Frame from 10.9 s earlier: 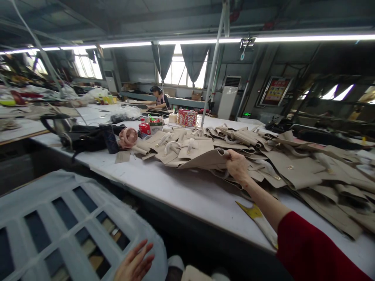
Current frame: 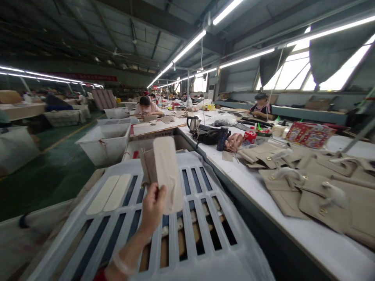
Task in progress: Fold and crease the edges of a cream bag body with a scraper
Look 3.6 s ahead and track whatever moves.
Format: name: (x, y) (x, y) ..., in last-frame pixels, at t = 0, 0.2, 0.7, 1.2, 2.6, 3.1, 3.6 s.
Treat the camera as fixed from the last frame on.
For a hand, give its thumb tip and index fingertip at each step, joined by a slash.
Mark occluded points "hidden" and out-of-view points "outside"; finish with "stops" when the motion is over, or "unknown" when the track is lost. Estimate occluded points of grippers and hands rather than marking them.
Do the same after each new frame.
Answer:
beige flap piece with oval panel: (163, 173) (271, 239) hidden hidden outside hidden outside
left hand: (165, 189)/(164, 193) outside outside outside outside outside outside

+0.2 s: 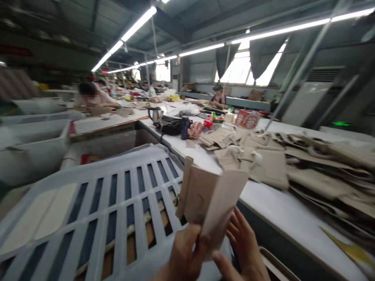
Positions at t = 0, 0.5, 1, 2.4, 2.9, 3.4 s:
beige flap piece with oval panel: (211, 199) (361, 268) outside outside outside outside
left hand: (200, 234)/(204, 232) (299, 256)/(294, 215) (288, 264)/(291, 262) (291, 257)/(291, 256) (321, 266)/(309, 255) (291, 266)/(283, 259)
right hand: (228, 248)/(247, 214) outside outside outside outside outside

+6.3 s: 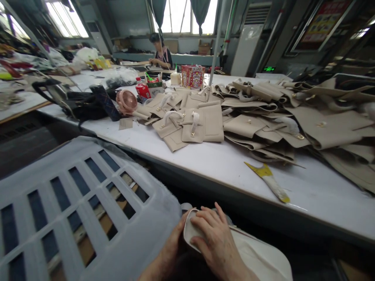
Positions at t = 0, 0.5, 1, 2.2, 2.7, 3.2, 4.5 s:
cream bag body with slotted top: (249, 254) (250, 252) (248, 257) (247, 251) (242, 249) (228, 244) (248, 265)
beige bag shell with handles: (240, 232) (244, 231) (245, 231) (244, 233) (242, 230) (232, 229) outside
right hand: (198, 237)/(190, 226) (201, 237)/(191, 220) (198, 235)/(192, 218) outside/(323, 278) outside/(303, 266) (306, 272)/(277, 261) outside

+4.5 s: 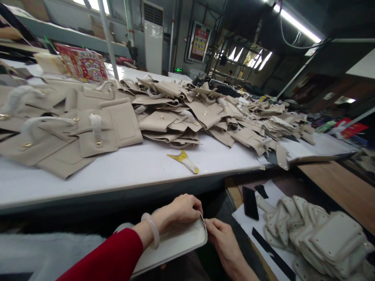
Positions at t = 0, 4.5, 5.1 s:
cream bag body with slotted top: (173, 244) (150, 255) (161, 248)
beige bag shell with handles: (173, 261) outside (163, 268)
right hand: (206, 221)/(204, 233) (137, 236)/(126, 230) (175, 224)/(168, 225)

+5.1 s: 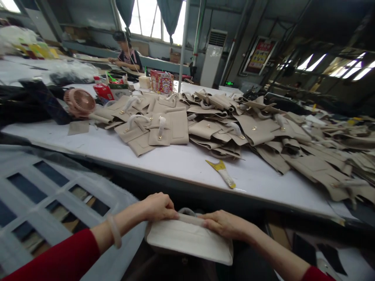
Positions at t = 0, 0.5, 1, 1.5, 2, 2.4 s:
cream bag body with slotted top: (189, 239) (183, 231) (182, 232) (179, 232) (184, 236) (187, 232)
beige bag shell with handles: (187, 257) (189, 216) (191, 219) stops
left hand: (176, 215)/(174, 216) (210, 259)/(208, 254) (214, 250)/(208, 256) (215, 249)/(209, 255) (212, 251)/(211, 249) (199, 249)/(199, 257)
right hand: (206, 224)/(198, 222) (220, 241)/(205, 244) unknown

